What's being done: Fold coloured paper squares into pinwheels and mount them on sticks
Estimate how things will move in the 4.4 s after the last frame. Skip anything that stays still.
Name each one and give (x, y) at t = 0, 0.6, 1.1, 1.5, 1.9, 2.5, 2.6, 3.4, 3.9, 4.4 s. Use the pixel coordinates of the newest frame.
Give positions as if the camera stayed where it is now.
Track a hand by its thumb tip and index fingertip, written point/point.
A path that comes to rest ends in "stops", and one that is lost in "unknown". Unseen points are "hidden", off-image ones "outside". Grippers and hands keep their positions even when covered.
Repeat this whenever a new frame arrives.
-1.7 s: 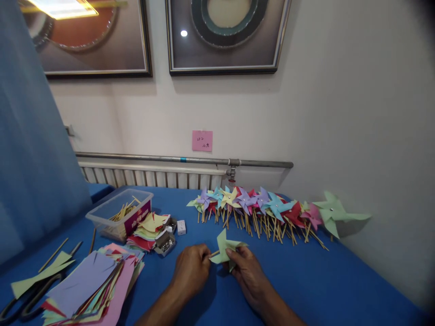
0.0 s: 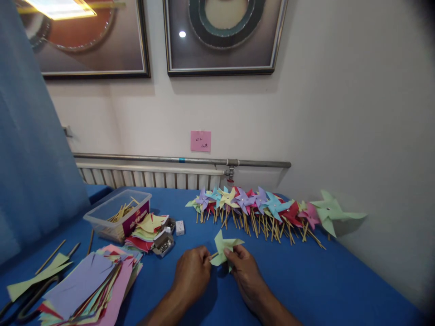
small light green paper pinwheel: (224, 249) (224, 249) (224, 249) (217, 234) (215, 228) (213, 227) (212, 227) (209, 231) (210, 230) (213, 228)
left hand: (206, 258)/(210, 264) (208, 258)/(211, 265) (207, 258)/(211, 265) (209, 251)/(208, 255) (218, 246)/(214, 251) (214, 243)/(212, 251) (218, 245)/(213, 252) (199, 233)/(199, 241) (199, 234)/(197, 238) (204, 235)/(203, 246)
right hand: (223, 246)/(223, 246) (224, 246)/(223, 245) (223, 245)/(223, 243) (233, 237)/(229, 237) (211, 260)/(212, 270) (212, 261)/(216, 271) (211, 262)/(216, 271) (210, 266)/(214, 273) (211, 264)/(214, 273) (212, 261)/(215, 270)

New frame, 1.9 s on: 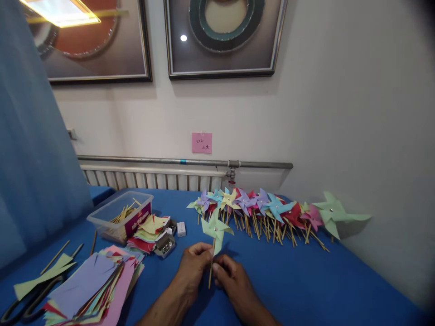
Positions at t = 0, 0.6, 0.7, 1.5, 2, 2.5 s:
left hand: (218, 248)/(215, 253) (214, 245)/(213, 253) (218, 247)/(214, 253) (200, 235)/(200, 242) (200, 236)/(198, 240) (205, 237)/(204, 248)

